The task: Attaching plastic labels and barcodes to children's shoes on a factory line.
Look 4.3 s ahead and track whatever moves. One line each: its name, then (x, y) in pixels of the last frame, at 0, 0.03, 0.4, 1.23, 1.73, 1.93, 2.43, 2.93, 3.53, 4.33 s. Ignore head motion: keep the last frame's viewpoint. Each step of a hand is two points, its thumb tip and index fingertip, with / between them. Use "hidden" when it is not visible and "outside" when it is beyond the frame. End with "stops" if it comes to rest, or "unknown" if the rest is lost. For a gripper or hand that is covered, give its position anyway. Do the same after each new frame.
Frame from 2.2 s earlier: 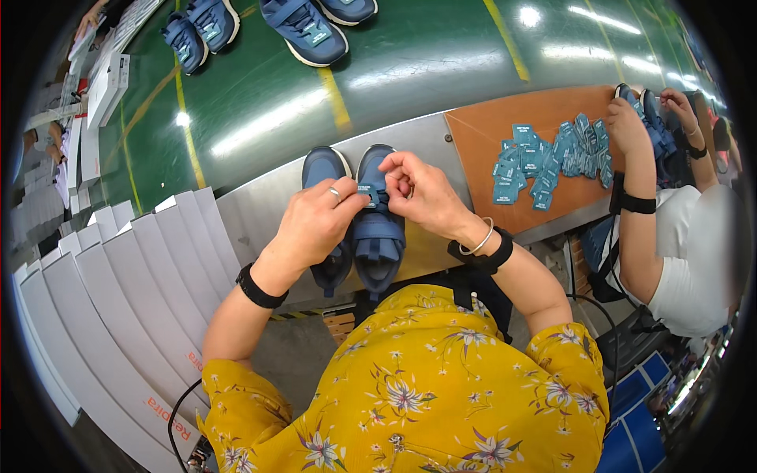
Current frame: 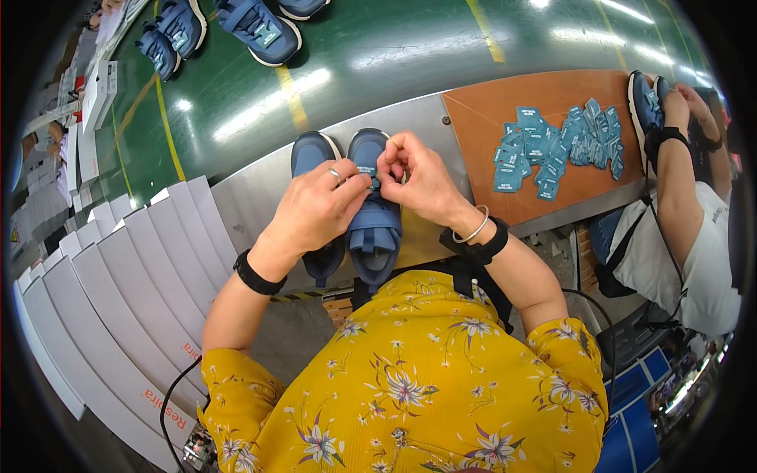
left hand: (357, 191)/(365, 182) (358, 193)/(365, 183) (362, 190)/(365, 180) (347, 186)/(346, 178) (353, 183)/(349, 176) (354, 182)/(350, 175) (356, 180)/(350, 173) (357, 180)/(351, 170) (353, 177)/(349, 168) (349, 177)/(337, 145)
right hand: (380, 182)/(388, 160) (380, 181)/(388, 160) (382, 184)/(387, 167) (370, 191)/(367, 177) (381, 190)/(374, 178) (381, 188)/(377, 178) (381, 187)/(379, 176) (381, 184)/(376, 172) (378, 184)/(374, 172) (378, 192)/(369, 180)

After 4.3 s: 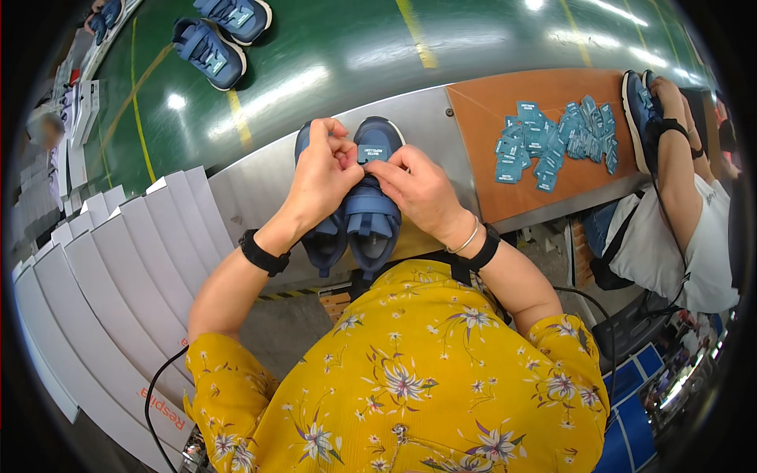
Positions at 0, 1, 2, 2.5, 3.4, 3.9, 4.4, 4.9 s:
left hand: (352, 166)/(341, 134) (355, 170)/(343, 138) (371, 173)/(368, 165) (372, 171)/(367, 164) (375, 167)/(369, 144) (325, 156)/(322, 131) (294, 210)/(287, 193) (292, 209)/(290, 195)
right hand: (382, 181)/(374, 168) (377, 173)/(377, 170) (393, 174)/(392, 149) (387, 177)/(386, 138) (400, 152)/(395, 140) (530, 116)/(533, 103) (524, 99)/(527, 94) (524, 101)/(530, 89)

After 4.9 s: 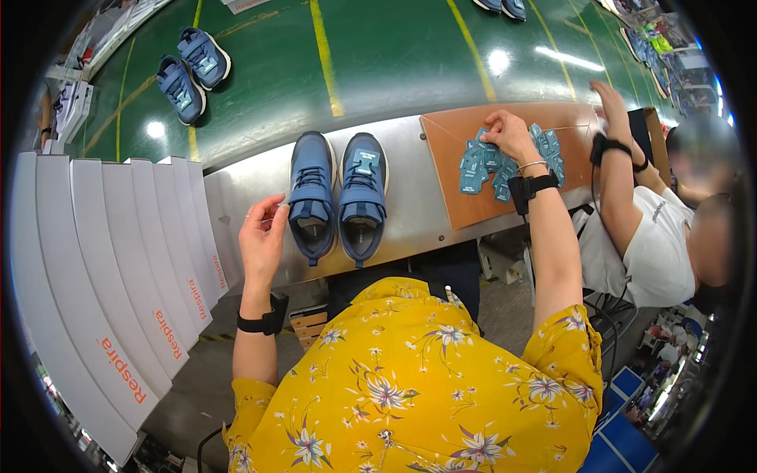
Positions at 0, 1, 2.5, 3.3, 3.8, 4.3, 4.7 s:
teal plastic tag: (486, 134) (444, 129) (307, 170) (306, 166) (307, 161) (310, 156) (314, 159)
left hand: (284, 209)/(283, 197) (325, 182)/(325, 169) (310, 175)/(310, 164) (313, 168)/(312, 157) (312, 168)/(315, 151) (314, 167)/(310, 146) (308, 159)/(312, 146)
right hand: (483, 135)/(488, 126) (450, 123)/(441, 119) (328, 171)/(314, 147) (326, 172)/(320, 152) (324, 171)/(324, 153) (328, 168)/(325, 156) (318, 171)/(304, 145)

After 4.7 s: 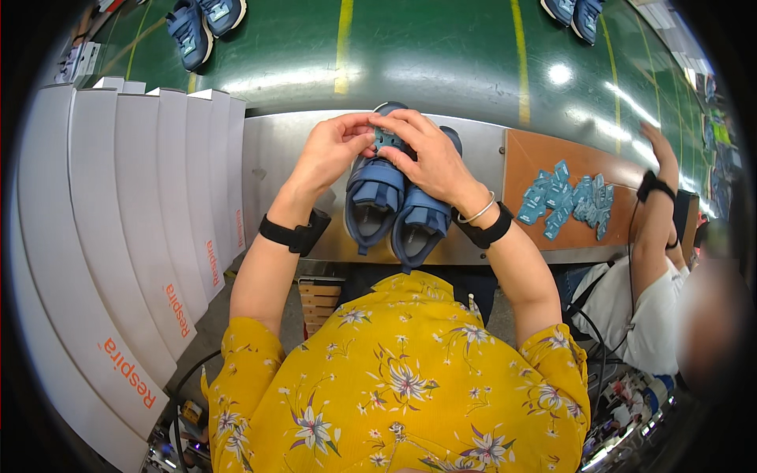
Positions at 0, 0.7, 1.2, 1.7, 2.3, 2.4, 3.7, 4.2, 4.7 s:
teal plastic tag: (386, 138) (378, 144) (383, 141) (384, 142) (390, 142) (373, 148) (376, 147) (374, 136) (374, 136)
left hand: (376, 135)/(381, 120) (371, 147)/(369, 143) (373, 146)/(374, 140) (375, 149)/(371, 144) (369, 147)/(369, 139) (354, 154)/(351, 148) (362, 148)/(347, 125) (364, 147)/(350, 125) (366, 142)/(352, 125)
right hand: (386, 153)/(379, 120) (389, 150)/(383, 134) (393, 149)/(382, 131) (394, 151)/(384, 131) (390, 151)/(384, 131) (374, 158)/(368, 139) (384, 155)/(383, 142) stops

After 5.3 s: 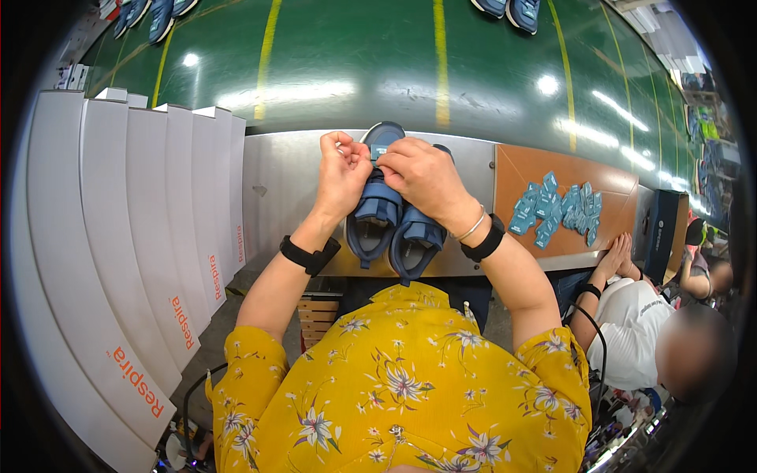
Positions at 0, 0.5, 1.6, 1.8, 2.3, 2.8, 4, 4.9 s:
blue children's sneaker (left foot): (376, 197) (376, 197) (376, 197) (376, 197) (376, 197) (372, 191) outside outside
blue children's sneaker (right foot): (421, 219) (421, 219) (421, 219) (421, 219) (421, 219) (421, 214) (422, 23) outside
right hand: (385, 172)/(386, 166) (385, 172)/(392, 169) (405, 169)/(401, 148) (402, 170)/(398, 148) (452, 166)/(450, 149) (432, 214)/(430, 171) (444, 217)/(442, 208) (433, 212)/(430, 207)

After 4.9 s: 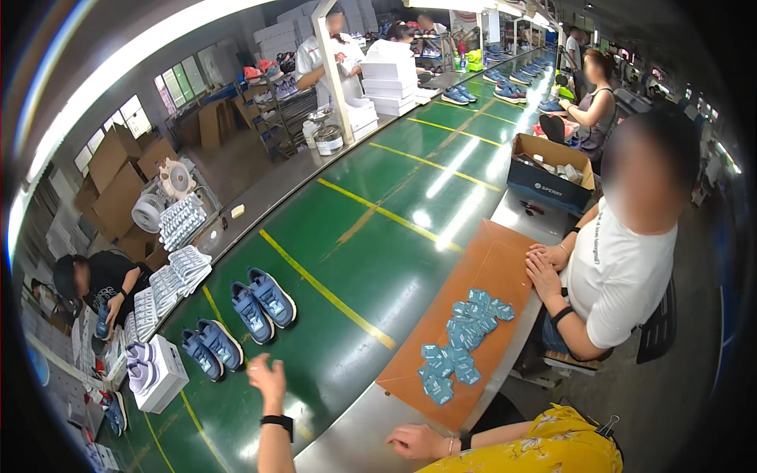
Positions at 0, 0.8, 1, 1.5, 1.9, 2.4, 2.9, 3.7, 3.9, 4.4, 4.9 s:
right hand: (394, 444)/(390, 443) (390, 436)/(390, 436) (390, 435)/(390, 435) (393, 432)/(392, 433) (391, 432)/(389, 434) (392, 428)/(390, 428) (387, 435)/(386, 434) stops

